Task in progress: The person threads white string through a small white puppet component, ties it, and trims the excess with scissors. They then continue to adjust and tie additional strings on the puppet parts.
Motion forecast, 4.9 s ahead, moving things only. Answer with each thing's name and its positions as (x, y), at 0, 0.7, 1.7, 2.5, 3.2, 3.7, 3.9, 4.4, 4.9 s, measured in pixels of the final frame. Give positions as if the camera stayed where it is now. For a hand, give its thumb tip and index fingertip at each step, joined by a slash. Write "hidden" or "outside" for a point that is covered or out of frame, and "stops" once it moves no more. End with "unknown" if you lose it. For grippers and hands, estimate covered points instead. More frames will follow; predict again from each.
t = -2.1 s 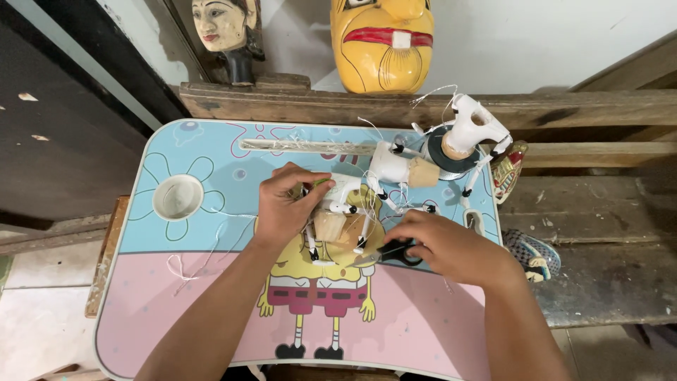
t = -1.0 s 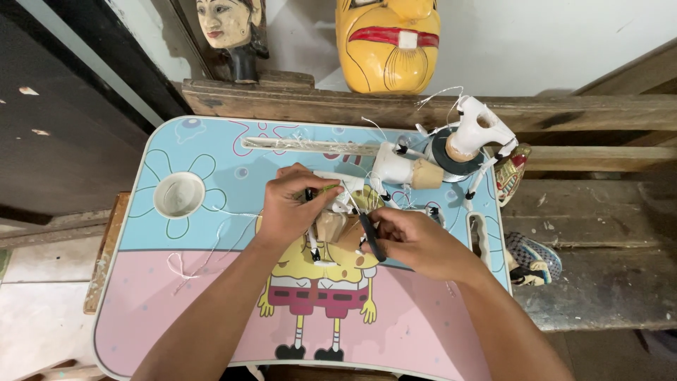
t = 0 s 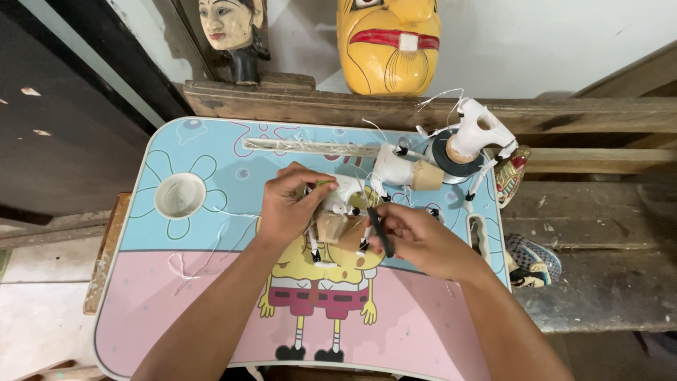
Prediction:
black-handled scissors: (377, 223) (386, 216) (384, 224) (385, 228) (391, 221) (382, 226) (387, 227) (398, 213) (405, 204)
white string: (341, 194) (347, 198) (349, 197) (349, 198) (359, 197) (355, 209) (356, 210) (355, 201) (346, 195)
left hand: (334, 185)/(333, 178) (342, 195)/(339, 191) (339, 195)/(340, 190) (345, 202)/(343, 197) (339, 210)/(349, 198) (348, 218)/(340, 215) (345, 216)/(339, 214) (344, 202)/(345, 201) (339, 188)/(341, 187)
right hand: (371, 241)/(361, 227) (361, 241)/(361, 189) (365, 250)/(361, 192) (366, 260)/(358, 196) (369, 247)/(371, 197) (363, 253)/(363, 201) (365, 250)/(368, 199) (375, 232)/(380, 187) (385, 218)/(391, 182)

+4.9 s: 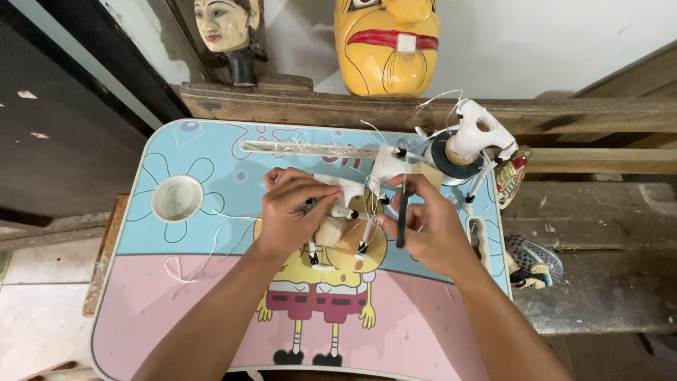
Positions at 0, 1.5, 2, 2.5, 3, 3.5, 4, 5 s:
black-handled scissors: (403, 207) (367, 230) (371, 232) (375, 227) (399, 226) (416, 251) (404, 265) (403, 274)
white string: (343, 199) (346, 206) (346, 205) (344, 203) (338, 207) (335, 210) (336, 214) hidden
left hand: (336, 192)/(338, 191) (344, 202)/(340, 199) (343, 199)/(342, 198) (342, 198)/(343, 194) (334, 202)/(333, 202) (333, 207)/(327, 208) (333, 210)/(329, 208) (279, 191)/(304, 176)
right hand: (382, 222)/(389, 185) (361, 253)/(376, 235) (368, 258)/(382, 243) (363, 247)/(386, 235) (389, 248)/(408, 231) (427, 272)/(434, 250) (423, 275)/(424, 272) (398, 265)/(417, 272)

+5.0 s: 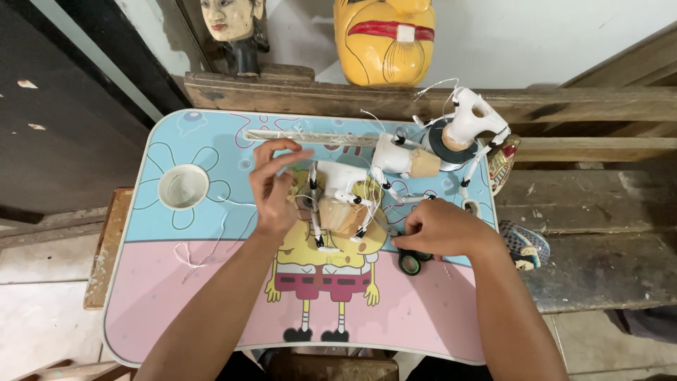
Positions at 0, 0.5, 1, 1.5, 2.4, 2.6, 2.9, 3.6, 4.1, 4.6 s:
left hand: (287, 175)/(311, 160) (280, 173)/(288, 157) (274, 171)/(275, 160) (277, 171)/(279, 160) (282, 169)/(287, 158) (287, 174)/(295, 157) (318, 176)/(328, 164) (350, 184)/(353, 182) (348, 187)/(354, 190) (341, 183)/(348, 187)
right hand: (400, 244)/(418, 251) (397, 240)/(419, 249) (403, 185)/(402, 190) (363, 184)/(363, 160) (359, 161)/(346, 144) (394, 157)/(378, 139) (393, 179)/(387, 164) (370, 191)/(369, 184) (367, 194)/(369, 193) (372, 193)/(359, 195)

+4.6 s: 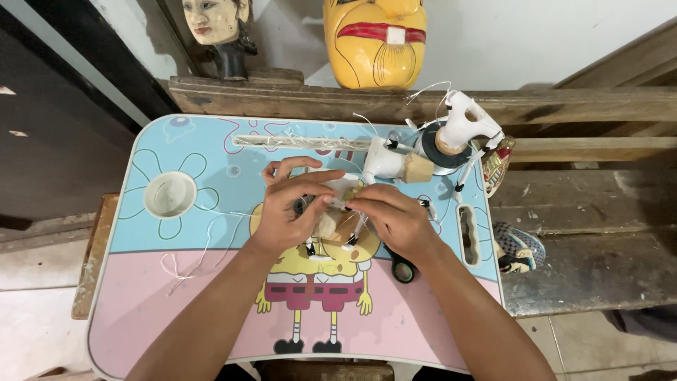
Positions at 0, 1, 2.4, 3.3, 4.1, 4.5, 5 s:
white string: (344, 201) (331, 196) (342, 198) (337, 201) (342, 201) (348, 198) (350, 195)
left hand: (329, 192)/(337, 196) (318, 188)/(314, 193) (322, 190)/(315, 195) (335, 201)/(328, 205) (336, 199)/(331, 162) (337, 200)/(340, 174) (338, 197)/(338, 192)
right hand: (361, 202)/(348, 204) (349, 205)/(347, 201) (365, 200)/(370, 202) (343, 206)/(342, 205) (353, 202)/(353, 200) (358, 197)/(358, 197) (361, 194)/(362, 193)

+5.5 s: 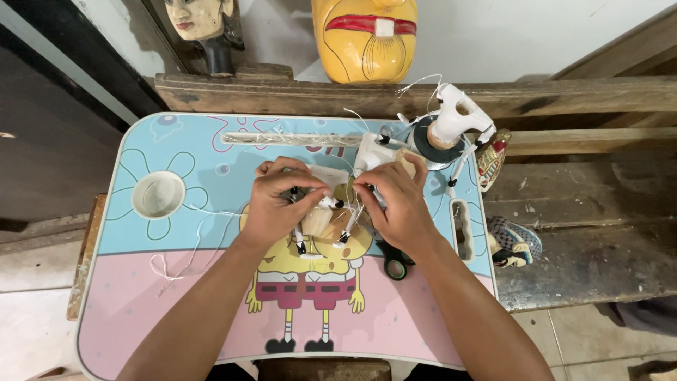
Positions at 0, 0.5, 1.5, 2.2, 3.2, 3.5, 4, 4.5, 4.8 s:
left hand: (328, 190)/(324, 188) (328, 187)/(326, 189) (334, 201)/(330, 177) (333, 193)/(332, 194) (334, 199)/(331, 198) (333, 200)/(329, 197) (332, 198)/(333, 195) (337, 202)/(332, 200) (333, 196)/(330, 196)
right hand: (356, 185)/(355, 184) (358, 197)/(364, 160) (350, 189)/(350, 191) stops

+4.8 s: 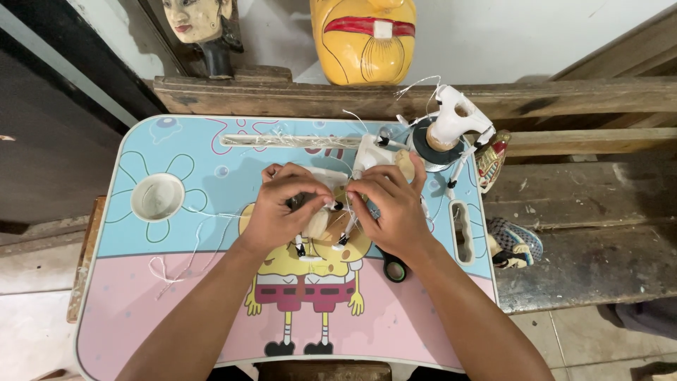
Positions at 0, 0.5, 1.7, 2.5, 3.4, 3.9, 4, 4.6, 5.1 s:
thin white jointed puppet arm: (348, 228) (348, 228) (348, 228) (357, 211) (350, 226) (348, 231) (347, 229) (347, 239) (331, 253)
white string: (341, 195) (340, 195) (352, 195) (354, 193) (345, 201) (343, 201) (342, 201) (339, 204) (309, 216)
left hand: (331, 197)/(329, 198) (325, 189)/(325, 190) (315, 210)/(326, 191) (332, 201)/(334, 195) (333, 203)/(333, 188) (340, 207)/(338, 196) (339, 203)/(338, 193) (336, 206)/(336, 203) (306, 217)/(306, 215)
right hand: (350, 191)/(349, 191) (351, 192)/(353, 172) (361, 185)/(361, 185) (359, 188)/(359, 189) (349, 198)/(350, 199) (349, 201)/(348, 201) (349, 200)/(347, 201) (341, 208)/(342, 205) (312, 217)/(313, 215)

